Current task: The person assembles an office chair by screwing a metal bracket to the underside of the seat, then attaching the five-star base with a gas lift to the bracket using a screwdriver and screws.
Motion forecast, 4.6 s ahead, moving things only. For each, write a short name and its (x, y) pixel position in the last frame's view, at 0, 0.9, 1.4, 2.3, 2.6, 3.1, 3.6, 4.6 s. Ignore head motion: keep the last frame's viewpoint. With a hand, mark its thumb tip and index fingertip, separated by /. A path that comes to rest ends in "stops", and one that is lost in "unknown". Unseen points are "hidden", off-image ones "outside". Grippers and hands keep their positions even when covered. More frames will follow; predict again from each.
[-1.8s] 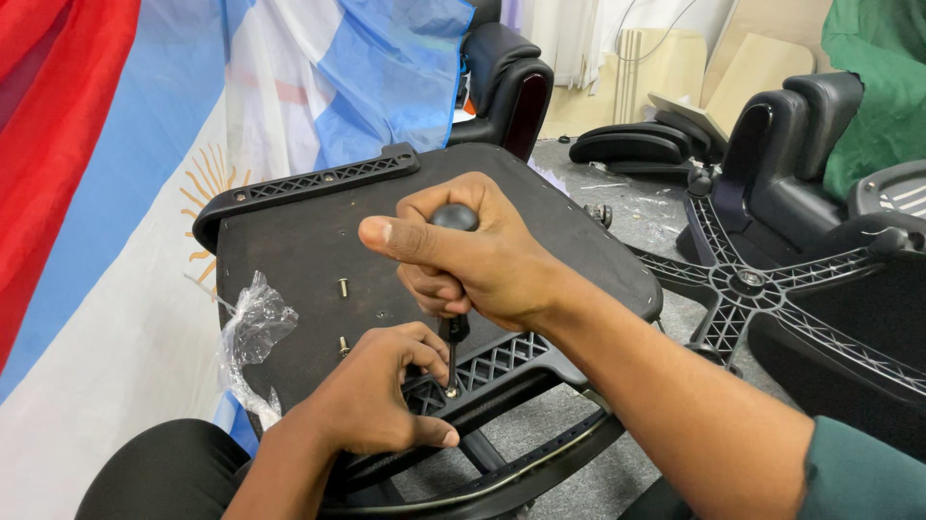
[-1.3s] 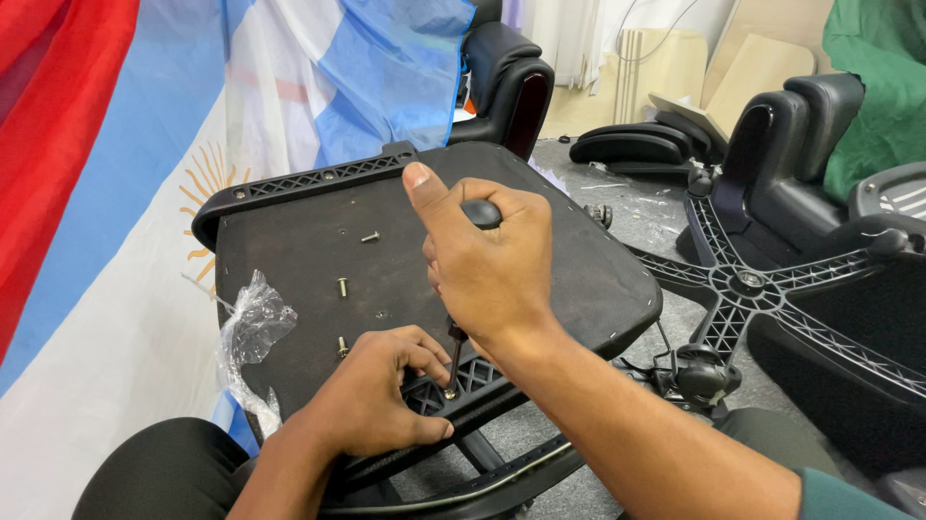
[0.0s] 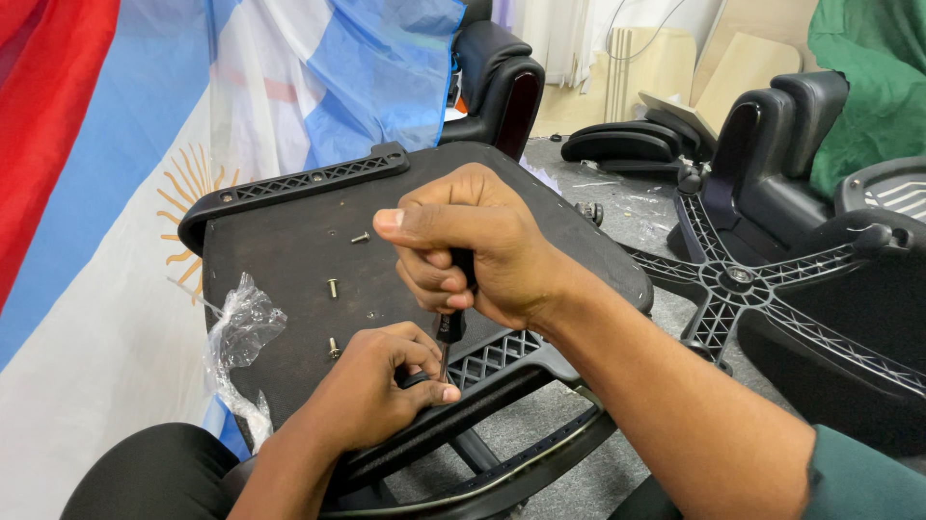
black-handled screwdriver: (453, 296) (460, 305) (445, 293) (471, 296) (463, 291) (447, 306) (476, 302) (470, 306)
left hand: (458, 394)/(435, 389) (451, 426)/(432, 388) (456, 425)/(433, 388) (453, 430)/(437, 381) (451, 426)/(435, 390) (451, 428)/(437, 387) (454, 421)/(440, 387) (455, 399)/(440, 387)
right hand: (391, 210)/(461, 262) (411, 205)/(457, 270) (377, 230)/(382, 256) (446, 176)/(457, 240) (414, 240)/(427, 256) (376, 215)/(434, 286) (441, 186)/(500, 247) (463, 235)/(480, 266)

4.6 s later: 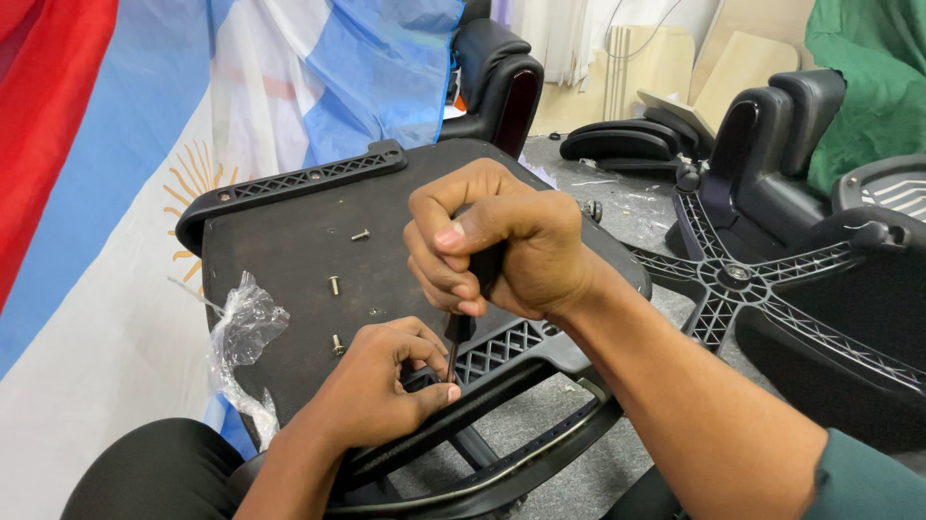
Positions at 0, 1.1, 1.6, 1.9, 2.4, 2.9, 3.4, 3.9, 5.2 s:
left hand: (453, 394)/(439, 382) (445, 423)/(442, 383) (449, 432)/(441, 385) (449, 430)/(433, 390) (453, 430)/(436, 393) (449, 430)/(441, 389) (450, 428)/(438, 389) (452, 432)/(439, 392) (461, 428)/(444, 390)
right hand: (459, 228)/(477, 260) (455, 224)/(467, 265) (464, 221)/(455, 271) (429, 222)/(412, 251) (413, 212)/(444, 270) (439, 200)/(427, 269) (449, 232)/(435, 254) (420, 193)/(485, 271) (389, 221)/(456, 292)

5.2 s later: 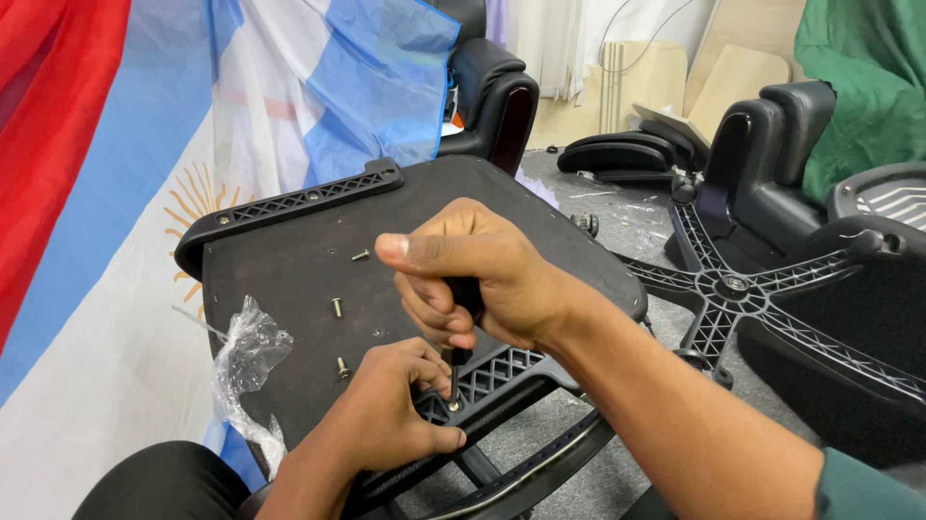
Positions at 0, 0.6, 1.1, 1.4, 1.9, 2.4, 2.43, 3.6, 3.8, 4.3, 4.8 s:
black-handled screwdriver: (462, 315) (465, 328) (494, 313) (491, 294) (525, 231) (435, 287) (432, 290) (417, 293) stops
black lattice armrest: (462, 400) (461, 402) (464, 402) (467, 399) (464, 396) (458, 394) (458, 394) (430, 391) (415, 395) (409, 405) (411, 410)
left hand: (461, 439)/(444, 402) (457, 440)/(443, 407) (462, 440)/(452, 397) (463, 441)/(449, 400) (461, 436)/(454, 405) (458, 434)/(454, 403) (457, 433)/(452, 402) (456, 426)/(434, 359) (497, 423)/(468, 343) (490, 407)/(478, 353) (492, 417)/(481, 358)
right hand: (390, 236)/(456, 305) (417, 237)/(467, 306) (487, 206)/(504, 270) (482, 224)/(472, 206) (555, 168)/(552, 169) (474, 291)/(480, 269) (473, 299)/(479, 276) (528, 325)/(507, 311) (520, 333)/(502, 317) (517, 345)/(510, 336) (521, 350)/(541, 340)

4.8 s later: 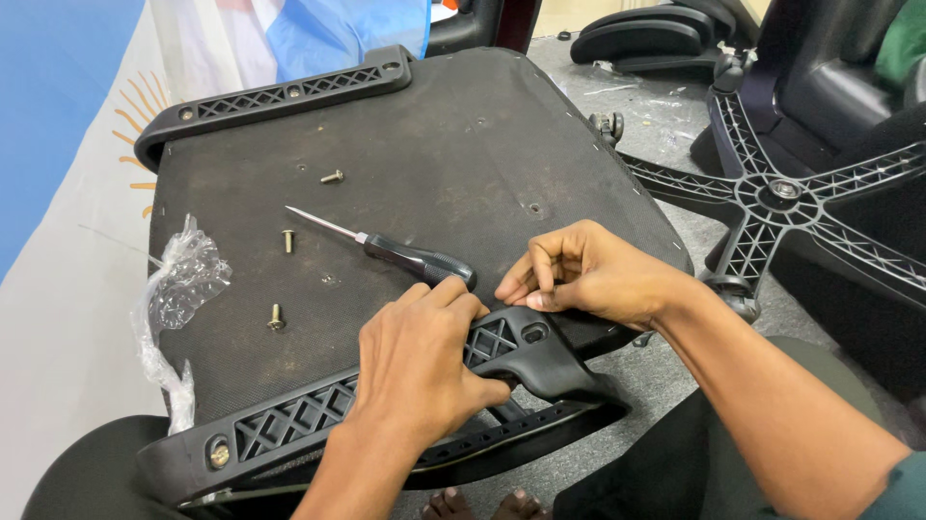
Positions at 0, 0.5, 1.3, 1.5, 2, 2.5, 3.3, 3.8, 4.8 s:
black chair seat: (402, 220) (402, 220) (402, 220) (402, 220) (402, 220) (412, 217) (440, 225) (432, 229) (414, 238)
black lattice armrest: (398, 384) (399, 383) (398, 374) (398, 372) (416, 364) (492, 336) (589, 303) (610, 266) (622, 249)
left hand: (495, 391)/(481, 320) (520, 391)/(483, 318) (510, 379)/(471, 321) (509, 381)/(472, 321) (506, 374)/(479, 307) (431, 299)/(410, 286) (470, 277)/(446, 279) (361, 242)/(347, 245) (223, 273)/(196, 293)
right hand: (531, 306)/(555, 295) (533, 303)/(533, 294) (526, 298)/(517, 289) (526, 295)/(512, 286) (536, 308)/(535, 299) (588, 250)/(583, 251) (573, 273)/(633, 225) (600, 222)/(653, 185) (586, 272)/(587, 277)

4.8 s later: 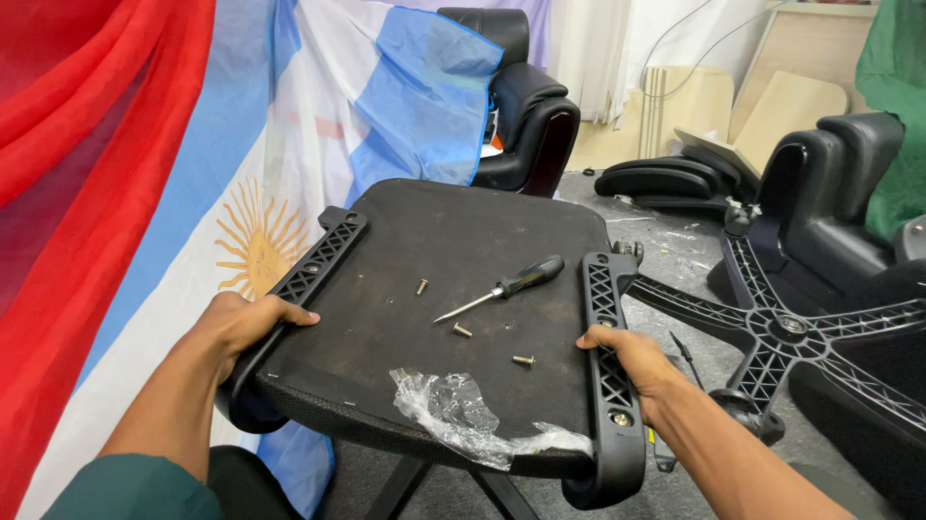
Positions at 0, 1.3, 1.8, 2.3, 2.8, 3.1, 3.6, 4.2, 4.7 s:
black chair seat: (449, 306) (442, 315) (439, 317) (424, 317) stops
black lattice armrest: (606, 325) (606, 300) (602, 302) (582, 297) stops
metal screw: (422, 287) (422, 287) (422, 287) (414, 300) (406, 312) (455, 304) (542, 351) (467, 336) (486, 350)
metal screw: (524, 361) (524, 361) (524, 361) (503, 353) hidden hidden hidden hidden hidden
left hand: (305, 322)/(278, 337) (314, 371)/(291, 402) (328, 369)/(291, 298) (418, 314)/(423, 298) (409, 317)/(416, 300) (458, 309)/(457, 294) (544, 340)/(535, 339) (458, 340)/(453, 334) (479, 350)/(476, 349)
right hand: (582, 343)/(584, 348) (591, 321)/(600, 323) (582, 310)/(592, 274) (536, 348)/(520, 337) (509, 347)/(513, 336) (545, 339)/(547, 329) (577, 345)/(583, 336) (520, 338)/(514, 327) (490, 330)/(485, 324)

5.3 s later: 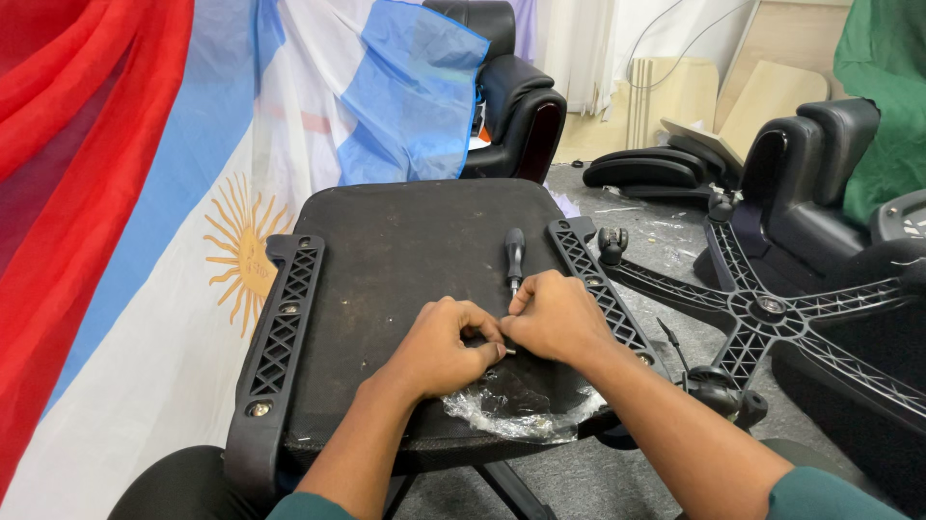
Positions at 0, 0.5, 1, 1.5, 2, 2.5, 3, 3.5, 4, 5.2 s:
black-handled screwdriver: (515, 270) (536, 260) (533, 259) (532, 259) (532, 262) (549, 254) (550, 255) (559, 269) stops
metal screw: (509, 351) (528, 353) (558, 353) (570, 352) (572, 354) (575, 354) (578, 364) stops
left hand: (497, 352)/(495, 349) (523, 347)/(521, 336) (553, 348)/(552, 343) (561, 345)/(565, 344) (563, 348)/(560, 347) (566, 349)/(564, 349) (556, 343)/(560, 335) (584, 333)/(581, 323) (669, 337)/(663, 325) (724, 420)/(699, 384)
right hand: (509, 326)/(522, 320) (571, 304)/(571, 292) (570, 304)/(581, 296) (573, 306)/(574, 298) (559, 300)/(576, 305) (561, 293)/(584, 299) (572, 303)/(584, 300) (601, 315)/(605, 306) (670, 321)/(677, 318) (766, 352)/(766, 354)

